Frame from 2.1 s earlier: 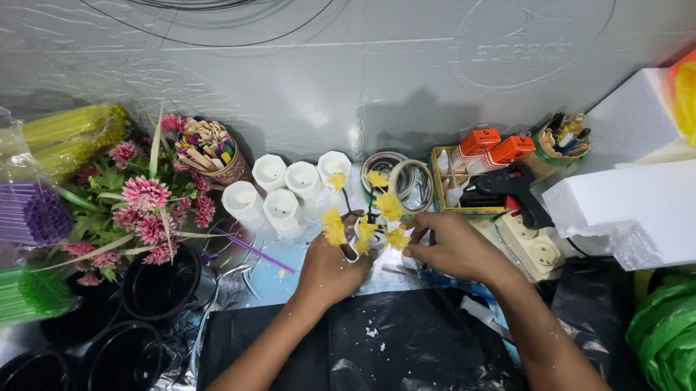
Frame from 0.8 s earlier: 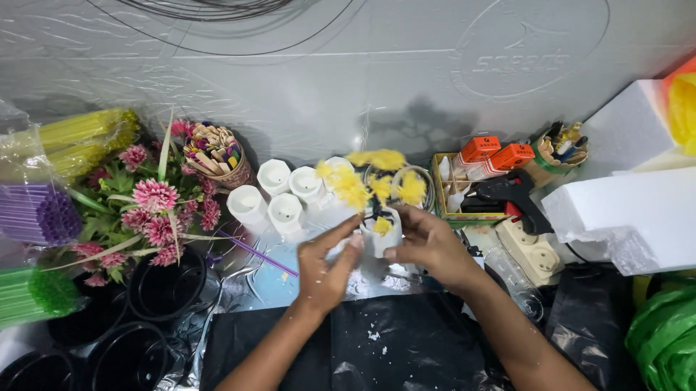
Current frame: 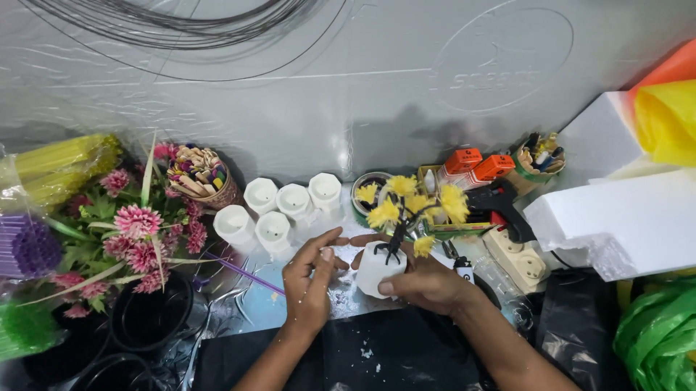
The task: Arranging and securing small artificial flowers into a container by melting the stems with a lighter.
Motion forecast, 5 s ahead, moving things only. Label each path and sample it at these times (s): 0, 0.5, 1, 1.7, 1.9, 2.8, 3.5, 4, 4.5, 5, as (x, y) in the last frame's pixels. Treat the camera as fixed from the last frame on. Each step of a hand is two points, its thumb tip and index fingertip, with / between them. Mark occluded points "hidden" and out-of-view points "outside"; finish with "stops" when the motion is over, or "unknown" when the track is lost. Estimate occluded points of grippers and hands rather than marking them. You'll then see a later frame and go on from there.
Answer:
small white pot with yellow artificial flowers: (389, 248) (356, 237) (320, 227) (326, 233) (327, 232) (339, 235) (342, 235) (343, 236) stops
white lighter with black top and lettering: (464, 275) (464, 275) (466, 283) (460, 261) (447, 248) (383, 255) (372, 251) (381, 242) (392, 252) (410, 248)
left hand: (328, 249)/(339, 230) (350, 257)/(349, 220) (330, 249)/(318, 221) (333, 253)/(332, 236) (338, 254)/(326, 225) (341, 262)/(333, 237) (351, 261)/(339, 231) (355, 263)/(341, 227) (364, 265)/(340, 228) (366, 267)/(327, 221)
right hand: (380, 289)/(352, 242) (355, 261)/(357, 225) (456, 260)/(463, 254) (456, 258)/(466, 245) (448, 236)/(446, 237) (380, 230)/(371, 220) (367, 224)/(366, 217) (377, 213)/(379, 207) (386, 228)/(385, 214) (404, 217)/(401, 205)

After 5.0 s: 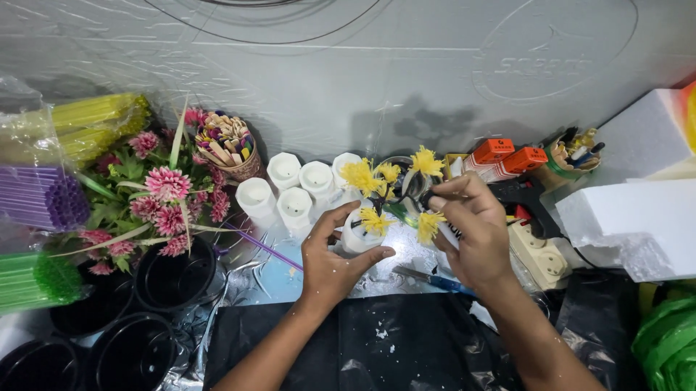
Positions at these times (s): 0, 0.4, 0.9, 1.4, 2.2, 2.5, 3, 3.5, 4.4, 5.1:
white lighter with black top and lettering: (448, 230) (448, 225) (429, 242) (452, 226) (433, 239) (437, 233) (406, 239) (422, 229) (402, 233) (418, 239)
left hand: (394, 248)/(357, 200) (393, 249)/(355, 200) (393, 250)/(357, 202) (394, 252)/(355, 202) (396, 253)/(357, 203) (393, 250)/(354, 206) (393, 255)/(355, 208) (391, 247)/(357, 212) (391, 257)/(368, 212) (397, 257)/(369, 216)
right hand: (438, 201)/(435, 188) (439, 199)/(433, 185) (420, 213)/(422, 208) (448, 195)/(442, 177) (427, 210)/(422, 198) (431, 208)/(420, 188) (394, 213)/(394, 206) (419, 207)/(413, 193) (391, 210)/(388, 201) (410, 221)/(398, 202)

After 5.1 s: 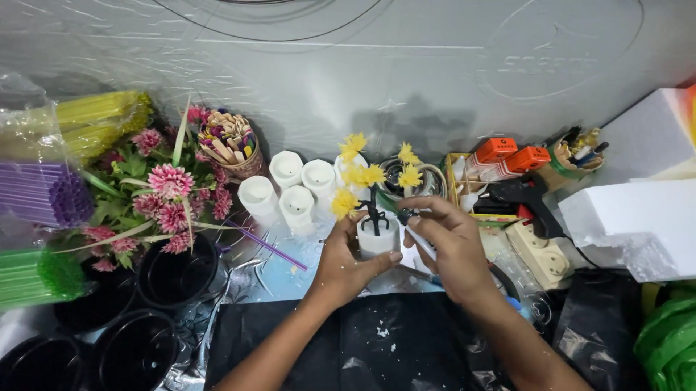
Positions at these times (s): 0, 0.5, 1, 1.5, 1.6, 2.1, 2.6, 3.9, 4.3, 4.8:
white lighter with black top and lettering: (421, 239) (394, 237) (417, 239) (419, 234) (418, 234) (429, 231) (428, 230) (423, 236) (416, 238) (427, 237)
left hand: (399, 256)/(371, 215) (410, 257)/(375, 219) (400, 258)/(364, 228) (404, 259)/(363, 219) (402, 259)/(361, 219) (400, 255)/(358, 219) (398, 256)/(355, 222) (402, 258)/(368, 232) (411, 262)/(373, 220) (405, 264)/(382, 238)
right hand: (412, 220)/(401, 201) (393, 226)/(386, 213) (410, 222)/(401, 206) (415, 214)/(414, 203) (415, 215)/(415, 204) (426, 211)/(417, 193) (426, 208)/(425, 189) (417, 214)/(405, 195) (411, 213)/(407, 203) (425, 214)/(412, 192)

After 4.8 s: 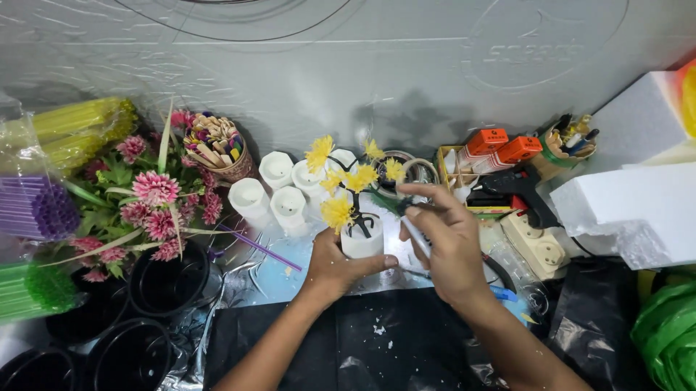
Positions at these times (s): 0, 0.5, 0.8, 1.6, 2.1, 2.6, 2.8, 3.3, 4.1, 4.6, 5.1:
white lighter with black top and lettering: (416, 234) (400, 229) (415, 228) (403, 233) (424, 232) (430, 226) (426, 229) (412, 245) (419, 240) (425, 235) (404, 229)
left hand: (397, 261)/(373, 236) (398, 264)/(381, 234) (387, 242)/(366, 217) (390, 251)/(377, 223) (390, 252)/(374, 213) (390, 257)/(370, 206) (391, 256)/(368, 209) (395, 258)/(365, 209) (394, 259)/(365, 216) (382, 250)/(358, 209) (394, 255)/(359, 216)
right hand: (413, 209)/(400, 188) (395, 211)/(390, 200) (410, 207)/(402, 190) (391, 213)/(389, 210) (407, 219)/(394, 210) (421, 201)/(408, 189) (415, 210)/(406, 190) (401, 222)/(397, 209) (415, 220)/(399, 200) (422, 216)/(410, 192) (402, 210)/(396, 197)

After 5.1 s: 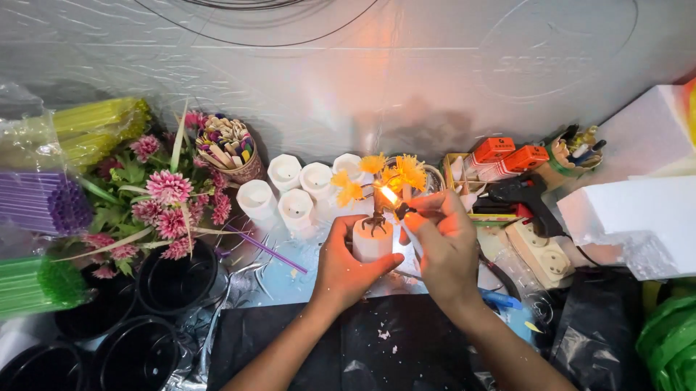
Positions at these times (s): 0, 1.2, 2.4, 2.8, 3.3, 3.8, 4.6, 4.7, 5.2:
small white pot with yellow artificial flowers: (374, 222) (369, 220) (365, 218) (360, 218) (356, 218) (356, 219) (344, 232) stops
white lighter with black top and lettering: (413, 234) (412, 234) (464, 213) (455, 232) (448, 245) (453, 238) (449, 247) (450, 247) (424, 262)
left hand: (402, 259)/(367, 220) (392, 255)/(360, 220) (388, 251)/(359, 213) (388, 249)/(358, 217) (381, 248)/(343, 212) (375, 248)/(349, 214) (374, 261)/(358, 214) (371, 263)/(355, 216) (372, 266)/(361, 222)
right hand: (412, 215)/(407, 202) (410, 221)/(398, 201) (460, 191)/(451, 164) (459, 206)/(450, 181) (443, 214)/(433, 194) (445, 217)/(435, 201) (442, 227)/(423, 207) (442, 228)/(423, 209) (412, 246)/(400, 237)

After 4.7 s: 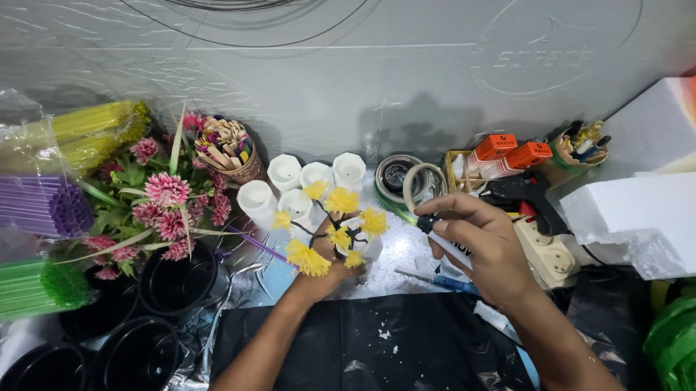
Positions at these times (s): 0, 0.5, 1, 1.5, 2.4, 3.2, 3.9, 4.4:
small white pot with yellow artificial flowers: (343, 231) (344, 234) (343, 234) (345, 233) (350, 234) (350, 234) (350, 233) (354, 239)
white lighter with black top and lettering: (448, 245) (422, 261) (452, 249) (442, 266) (437, 269) (409, 280) (433, 267) (445, 268)
left hand: (371, 261)/(355, 215) (372, 264)/(361, 220) (372, 269)/(367, 226) (381, 266)/(372, 226) (370, 246)/(363, 213) (373, 251)/(361, 212) (369, 241)/(362, 212) (346, 223)/(352, 215)
right hand: (440, 225)/(421, 207) (409, 244)/(398, 235) (445, 231)/(422, 204) (429, 244)/(415, 232) (430, 251)/(426, 240) (403, 266)/(380, 252) (428, 248)/(413, 221) (432, 250)/(427, 247)

